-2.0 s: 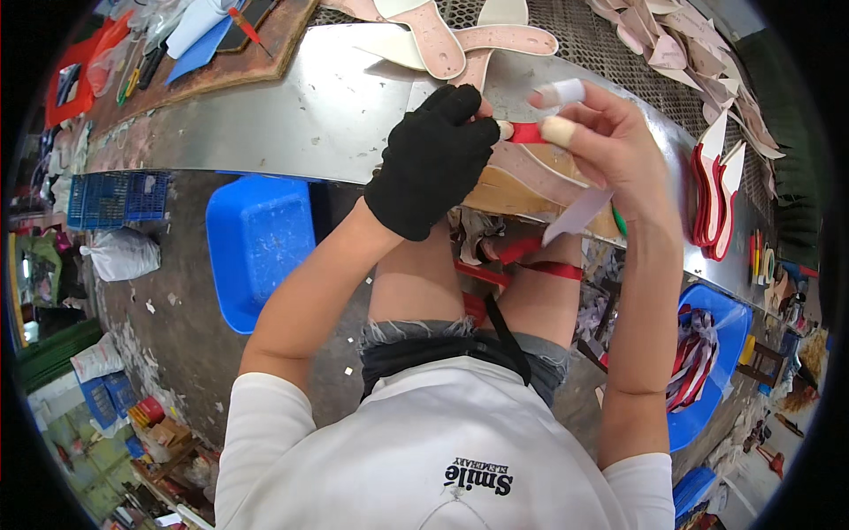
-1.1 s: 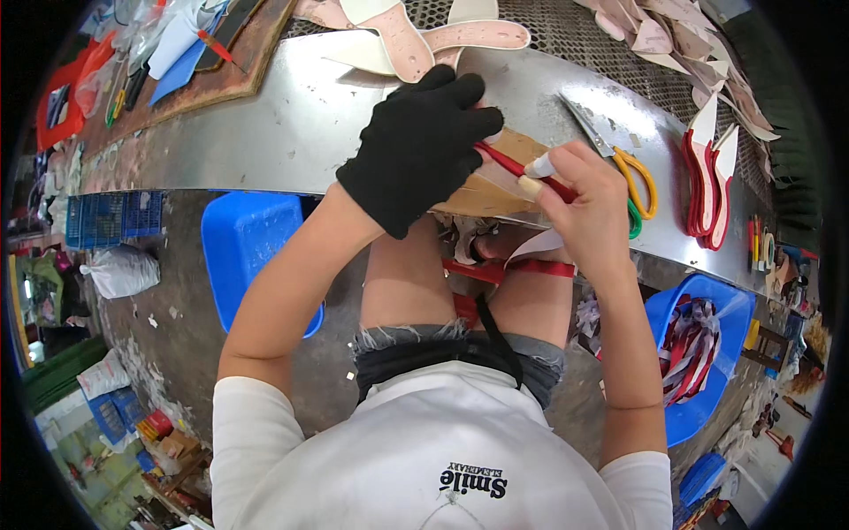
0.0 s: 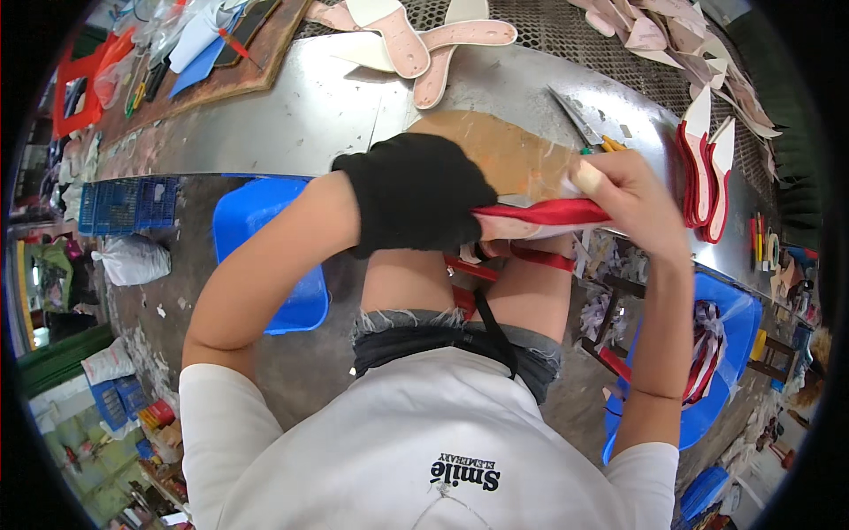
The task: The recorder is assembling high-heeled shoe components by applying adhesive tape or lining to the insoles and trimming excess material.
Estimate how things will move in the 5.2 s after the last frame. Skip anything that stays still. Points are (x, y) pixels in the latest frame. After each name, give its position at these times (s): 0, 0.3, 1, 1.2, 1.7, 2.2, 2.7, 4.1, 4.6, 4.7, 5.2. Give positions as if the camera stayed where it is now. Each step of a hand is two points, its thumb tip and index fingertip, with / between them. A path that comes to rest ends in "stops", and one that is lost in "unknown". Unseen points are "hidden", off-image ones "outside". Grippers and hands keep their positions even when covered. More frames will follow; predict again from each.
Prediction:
pink insole with white pointed toe and red edging: (488, 228) (429, 219) (466, 197) (475, 217) (443, 212) (473, 195) (486, 187) (454, 189) (451, 186) (462, 195) (427, 197)
long red binding strip: (557, 212) (551, 181) (578, 170) (561, 151) (572, 176) (515, 180) (529, 194) (508, 192) (515, 211) (534, 226) (485, 170)
left hand: (465, 230)/(463, 208) (435, 207)/(437, 205) (464, 203)/(466, 165) (459, 231)/(455, 204) (436, 216)/(441, 175) (458, 140)/(466, 128) (461, 131)/(479, 133) (444, 149)/(463, 160) (471, 183)/(474, 154) (475, 191)/(483, 163) (417, 160)/(438, 167)
right hand: (573, 177)/(575, 184) (594, 202)/(590, 200) (636, 159)/(614, 149) (655, 106)/(617, 99) (647, 211)/(631, 189) (514, 214)/(526, 205) (516, 201)/(535, 188) (529, 208)/(519, 198) (545, 216)/(534, 198) (565, 194)/(554, 179) (609, 195)/(617, 172)

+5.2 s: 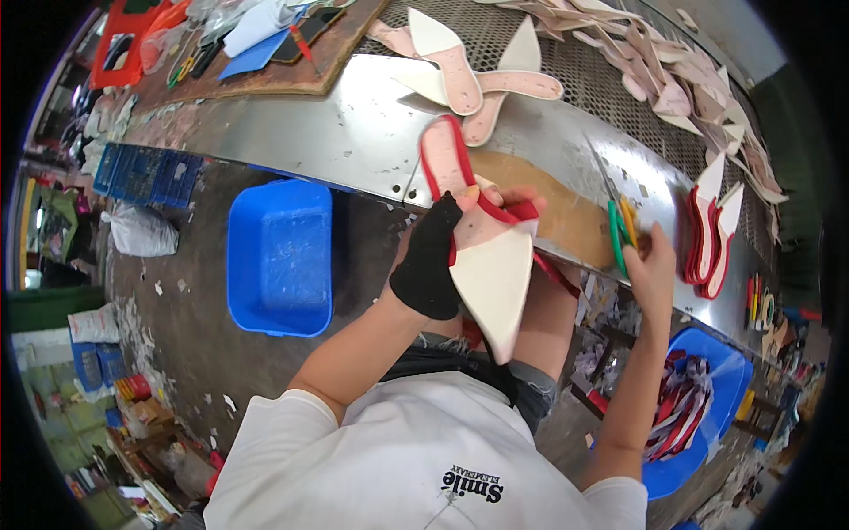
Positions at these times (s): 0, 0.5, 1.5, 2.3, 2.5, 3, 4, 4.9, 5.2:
pink insole with white pointed toe and red edging: (475, 228) (437, 195) (515, 227) (539, 236) (542, 250) (550, 256) (545, 234) (566, 236) (563, 241)
long red binding strip: (528, 212) (503, 209) (570, 279) stops
scissors with green and yellow handles: (617, 201) (497, 289) (608, 192) stops
left hand: (473, 194)/(488, 203) (431, 169)/(449, 178) (513, 191)/(523, 192) (530, 190)/(533, 182) (543, 208)/(538, 198) (548, 259)/(534, 257) (545, 231)/(538, 188) (528, 281)/(524, 252) (536, 271)/(529, 247)
right hand: (623, 248)/(633, 227) (470, 342)/(486, 306) (615, 223)/(590, 235) (558, 236)/(562, 237) (545, 245)/(564, 259) (587, 185)/(592, 204) (574, 194)/(574, 198) (615, 170)/(612, 158) (572, 178)/(608, 134)

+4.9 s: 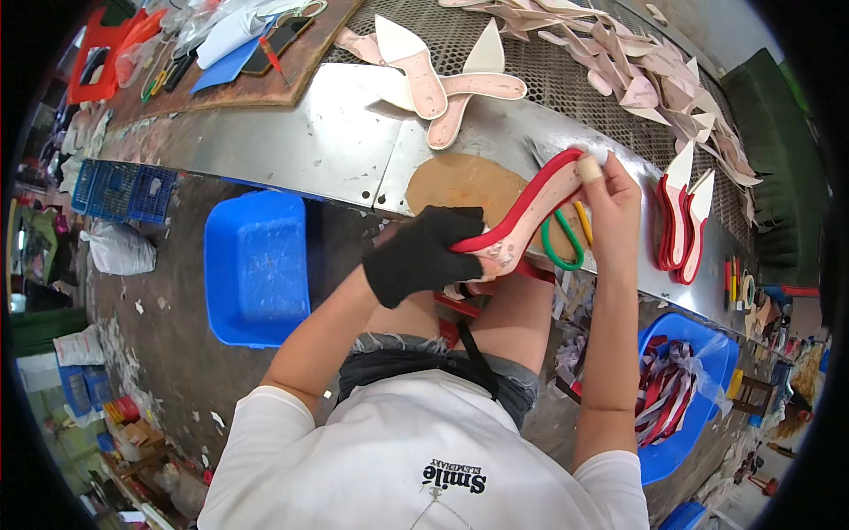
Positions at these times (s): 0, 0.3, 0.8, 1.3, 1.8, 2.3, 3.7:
pink insole with white pointed toe and red edging: (520, 228) (518, 232) (518, 226) (484, 239) (702, 217) (689, 220) (689, 220)
long red binding strip: (536, 270) (536, 270) (536, 270) (537, 273) (415, 182) (369, 169) (418, 216)
pink insole with white pointed toe: (415, 65) (415, 65) (415, 65) (415, 65) (415, 65) (415, 65) (471, 169)
left hand: (493, 276)/(488, 248) (501, 266)/(492, 243) (491, 276)/(491, 248) (493, 253)/(490, 232) (315, 135)/(331, 117) (363, 113)/(359, 128) (440, 184)/(444, 199)
right hand: (573, 162)/(571, 150) (530, 173)/(566, 128) (572, 144)/(565, 137) (549, 230)/(544, 211) (697, 228)/(715, 238) (426, 79)/(440, 63) (525, 191)/(524, 173)

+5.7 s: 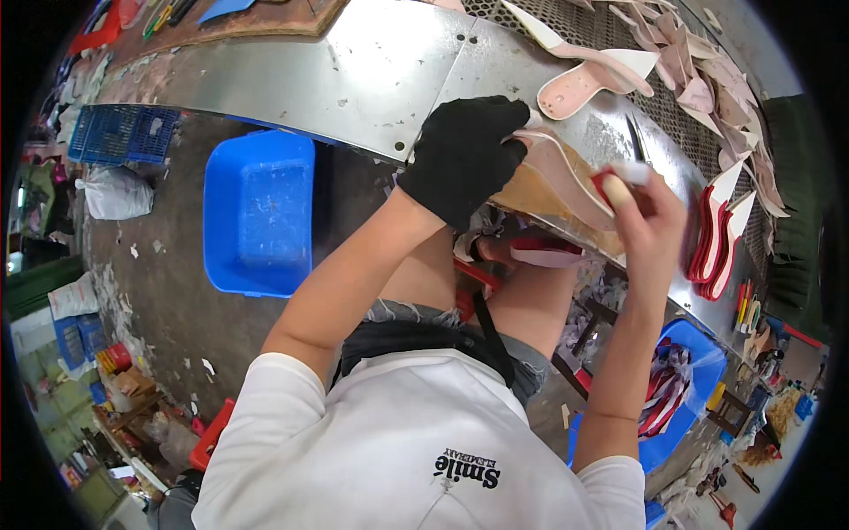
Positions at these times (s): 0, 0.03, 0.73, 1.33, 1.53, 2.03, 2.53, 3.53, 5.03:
long red binding strip: (604, 183) (594, 174) (551, 136) (564, 159) (566, 164) (592, 209) (597, 216) (557, 164) (613, 215)
pink insole with white pointed toe: (544, 156) (545, 156) (549, 165) (552, 175) (547, 175) (559, 196) (571, 212) (544, 169) (527, 222)
left hand: (520, 146)/(524, 115) (519, 146)/(524, 116) (535, 152)/(531, 129) (537, 148)/(559, 134) (543, 150)/(564, 130) (567, 183)/(581, 164) (566, 208)/(576, 195) (533, 165)/(560, 146) (545, 196)/(563, 194)
right hand: (607, 183)/(608, 171) (605, 169)/(604, 160) (571, 152)/(574, 137) (578, 183)/(589, 180) (578, 186)/(588, 179) (603, 236)/(614, 222) (607, 229)/(617, 218) (565, 184)/(582, 187) (601, 268)/(598, 259)

